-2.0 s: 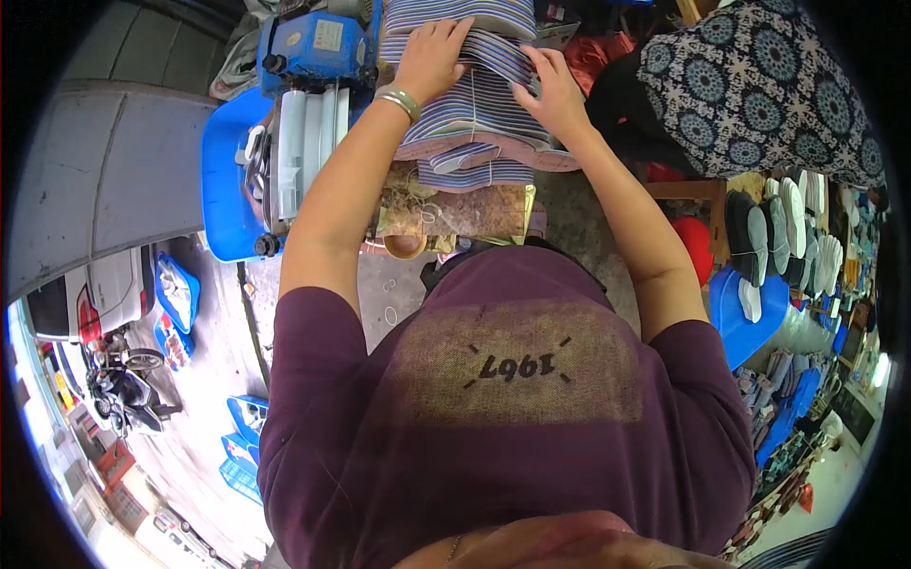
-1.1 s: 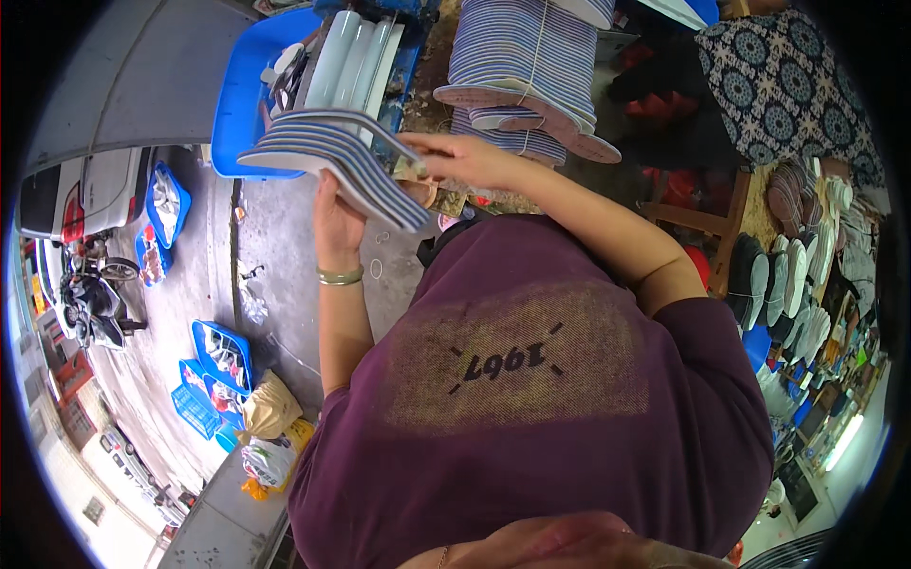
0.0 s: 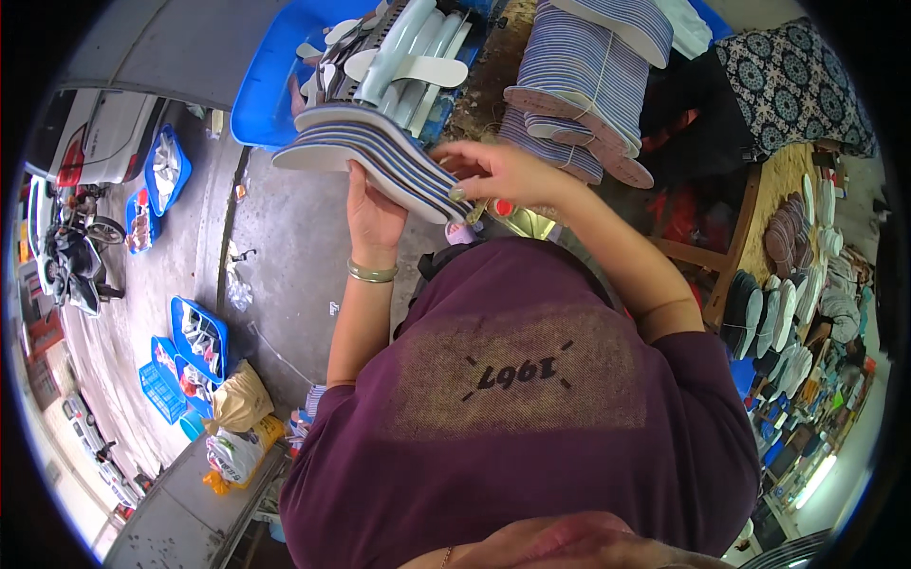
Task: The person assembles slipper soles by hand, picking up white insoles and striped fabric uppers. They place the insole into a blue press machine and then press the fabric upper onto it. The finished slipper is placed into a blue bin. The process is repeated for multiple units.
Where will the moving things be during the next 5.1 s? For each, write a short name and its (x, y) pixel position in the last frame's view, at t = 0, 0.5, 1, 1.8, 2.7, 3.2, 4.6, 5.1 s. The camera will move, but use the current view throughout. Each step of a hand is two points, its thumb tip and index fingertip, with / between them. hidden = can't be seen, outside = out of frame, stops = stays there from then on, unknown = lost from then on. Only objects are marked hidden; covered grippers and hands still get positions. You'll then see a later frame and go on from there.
small stack of striped-edge insoles: (370, 156) (381, 150) (329, 108) (377, 67) (322, 141) (348, 142) (387, 133) (382, 119)
white insole: hidden (498, 19) outside outside hidden hidden hidden hidden
white insole: hidden hidden hidden (445, 20) (437, 37) (405, 36) (310, 16) (310, 16)
left hand: (350, 162)/(378, 140) (363, 133)/(387, 110) (307, 108)/(352, 74) (370, 59)/(400, 51) (293, 146)/(344, 114) (337, 137)/(331, 134) (392, 135)/(381, 121) (403, 106)/(388, 99)
right hand: (454, 191)/(434, 161) (556, 29)/(544, 22) outside (506, 40)/(489, 32) (476, 14)/(468, 20) (442, 49)/(430, 23) (475, 10)/(474, 4) (466, 124)/(440, 105)

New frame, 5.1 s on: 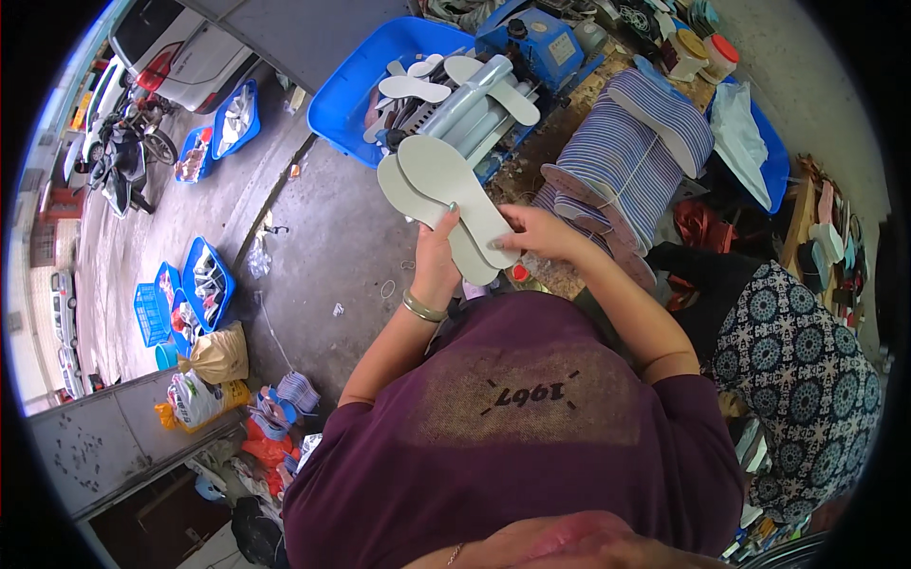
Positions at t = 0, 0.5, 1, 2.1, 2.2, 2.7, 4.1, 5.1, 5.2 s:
small stack of striped-edge insoles: (438, 213) (454, 213) (458, 207) hidden hidden hidden hidden hidden hidden
thick stack of striped-edge insoles: (662, 118) (662, 118) (662, 118) (662, 118) (662, 118) (662, 118) (581, 171) (431, 217) (432, 218)
white insole: (458, 196) (523, 136) (505, 122) (416, 71) (416, 71) (416, 71) (416, 71) hidden hidden
white insole: hidden hidden hidden (524, 95) (531, 94) (530, 92) (407, 80) stops
left hand: (456, 211)/(449, 196) (462, 210)/(474, 200) (464, 203)/(480, 192) (472, 191)/(470, 173) (470, 193)/(469, 175) (458, 203)/(465, 188) (576, 161)/(564, 106) (402, 199)/(444, 180) (400, 198)/(444, 179)
right hand: (499, 238)/(488, 212) (567, 140)/(557, 139) (537, 121)/(534, 120) (557, 132)/(557, 102) (562, 129)/(563, 99) (561, 118)/(561, 93) (660, 138)/(615, 97) (514, 178)/(499, 147) (505, 179)/(489, 146)

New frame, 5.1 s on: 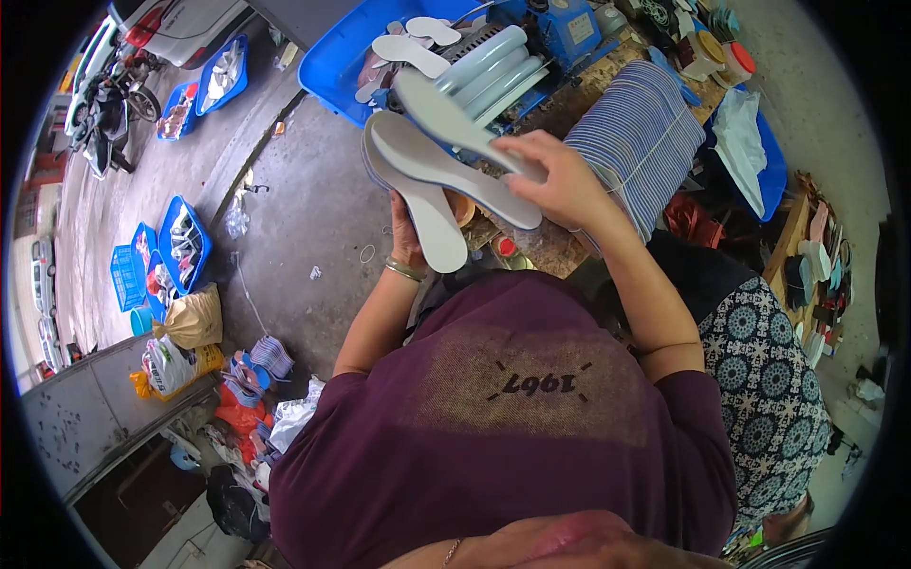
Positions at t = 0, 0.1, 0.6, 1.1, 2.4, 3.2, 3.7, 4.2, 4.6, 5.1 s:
thick stack of striped-edge insoles: (416, 199) (416, 200) (466, 157) (549, 152) (393, 283) (384, 289) (394, 261) (405, 237) (378, 225) (389, 207)
white insole: (463, 125) (465, 125) (513, 119) (617, 150) (416, 72) stops
white insole: (453, 171) (443, 168) (517, 155) (597, 146) (605, 201) (537, 141) (442, 51) stops
white insole: hidden hidden hidden hidden hidden hidden hidden (447, 234) (516, 160) (504, 127)
left hand: (391, 190)/(435, 170) (389, 189)/(435, 169) (451, 156)/(482, 150) (545, 152)/(561, 155) (368, 293)/(417, 241) (362, 295)/(407, 246) (384, 275)/(411, 242) (407, 247)/(419, 226) (368, 232)/(391, 212) (378, 213)/(403, 197)
right hand: (511, 187)/(499, 151) (502, 187)/(489, 149) (507, 195)/(501, 146) (616, 193)/(617, 166) (622, 236)/(633, 207) (568, 176)/(576, 162) (470, 258)/(470, 206) (493, 295)/(476, 244) (552, 198)/(548, 167) (542, 158)/(538, 142)

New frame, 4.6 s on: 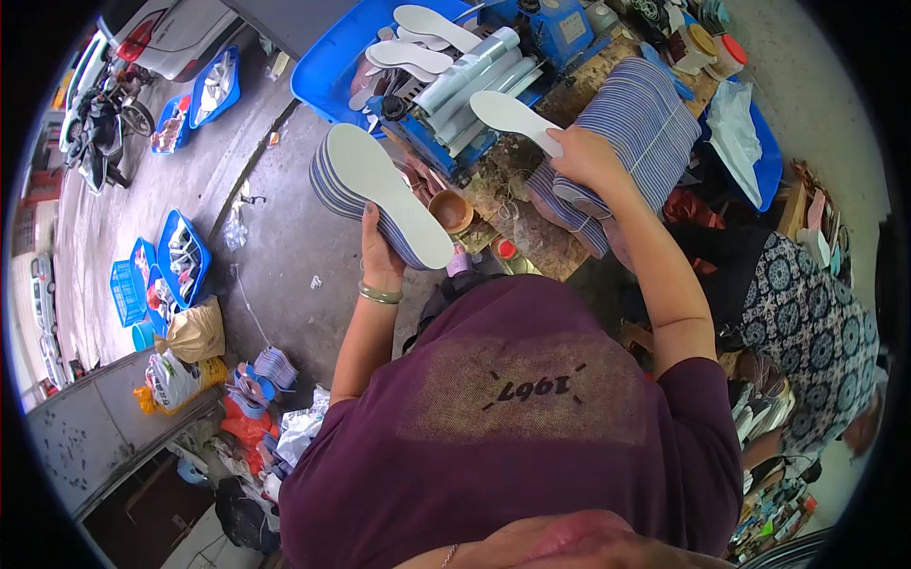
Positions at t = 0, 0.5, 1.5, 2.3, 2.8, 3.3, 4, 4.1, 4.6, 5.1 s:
thick stack of striped-edge insoles: (379, 195) (390, 176) (393, 161) (416, 203) (448, 204) (383, 212) (406, 216) (412, 214) (419, 204) (407, 221)
white insole: (518, 122) (503, 95) (335, 115) stops
white insole: hidden hidden (525, 74) (445, 51) stops
white insole: hidden hidden hidden hidden (462, 197) (493, 130) (490, 107) (414, 55) stops
white insole: hidden hidden hidden hidden hidden hidden hidden hidden (479, 150) (563, 106)
left hand: (368, 202)/(392, 184) (378, 181)/(404, 168) (395, 170)/(412, 154) (426, 215)/(430, 194) (463, 231)/(455, 200) (396, 231)/(402, 211) (405, 229)/(419, 210) (415, 226)/(424, 202) (426, 210)/(445, 192) (404, 225)/(429, 208)
right hand: (559, 162)/(551, 132) (544, 124)/(538, 110) (564, 112)/(557, 80) (467, 209)/(465, 155) (485, 270)/(469, 208) (533, 189)/(523, 146) (506, 145)/(510, 113) (485, 170)/(489, 128) (532, 184)/(522, 161) (595, 116)/(591, 109)

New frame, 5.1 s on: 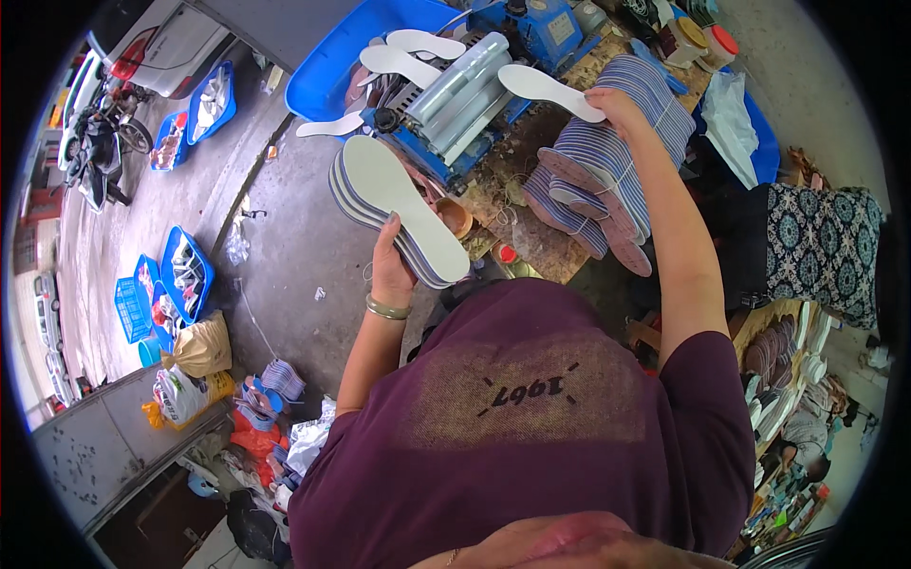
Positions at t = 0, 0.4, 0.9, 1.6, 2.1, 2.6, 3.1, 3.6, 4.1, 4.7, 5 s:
thick stack of striped-edge insoles: (397, 211) (410, 197) (421, 150) (360, 167) (369, 169) (389, 148) (396, 141) (397, 143) (402, 137) (383, 148) (383, 149)
white insole: (551, 92) (519, 72) (413, 9) (413, 9) (413, 9) (413, 9) (413, 9) (413, 9) hidden hidden hidden
white insole: hidden hidden (439, 120) (500, 80) (485, 71) (381, 8) stops
white insole: hidden hidden hidden hidden hidden hidden (519, 68) (510, 49) (462, 18) (462, 18) hidden
white insole: hidden hidden hidden hidden hidden hidden hidden hidden (423, 103) (512, 83) (507, 79)
left hand: (393, 214)/(419, 197) (407, 202)/(427, 183) (438, 169)/(436, 154) (362, 174)/(390, 158) (380, 176)/(391, 156) (405, 156)/(408, 139) (393, 144)/(423, 132) (400, 146)/(415, 131) (419, 133)/(423, 123) (368, 134)/(406, 135) (368, 136)/(406, 134)
right hand: (584, 100)/(580, 94) (550, 81)/(560, 61) (477, 230)/(458, 165) (549, 125)/(544, 106) (535, 110)/(534, 99) (451, 157)/(450, 104) (571, 79)/(559, 73) (543, 54)/(549, 39) (465, 190)/(454, 129) (547, 117)/(548, 88) (540, 113)/(542, 85)

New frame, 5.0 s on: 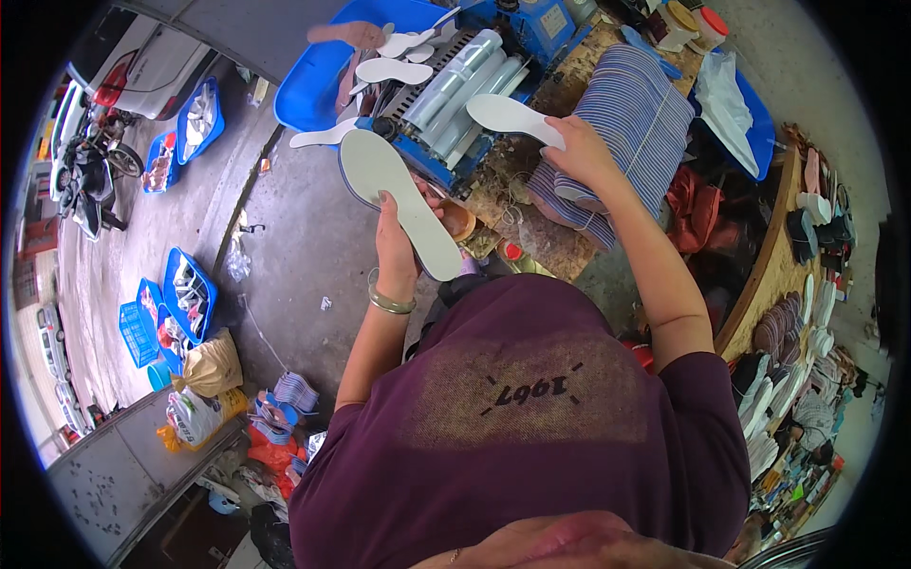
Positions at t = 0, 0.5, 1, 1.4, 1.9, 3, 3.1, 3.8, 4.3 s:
white insole: (517, 119) (491, 112) (467, 100) (467, 100) hidden hidden hidden hidden hidden
white insole: hidden hidden (414, 193) (448, 162) (526, 90) (439, 47) (439, 47) hidden hidden
white insole: hidden hidden hidden hidden hidden (467, 181) (475, 173) (517, 126) (502, 116)
left hand: (383, 192)/(420, 185) (375, 198)/(417, 192) (397, 192)/(429, 188) (398, 194)/(414, 190) (397, 210)/(422, 201) (433, 195)/(446, 182) (434, 195)/(446, 181) (388, 560)/outside (387, 536)/(511, 557)
right hand: (548, 151)/(549, 120) (521, 142)/(524, 111) (454, 265)/(440, 203) (505, 225)/(481, 169) (569, 115)/(562, 94) (524, 183)/(508, 169) (535, 175)/(519, 160) (562, 122)/(553, 116) (542, 114)/(533, 108)

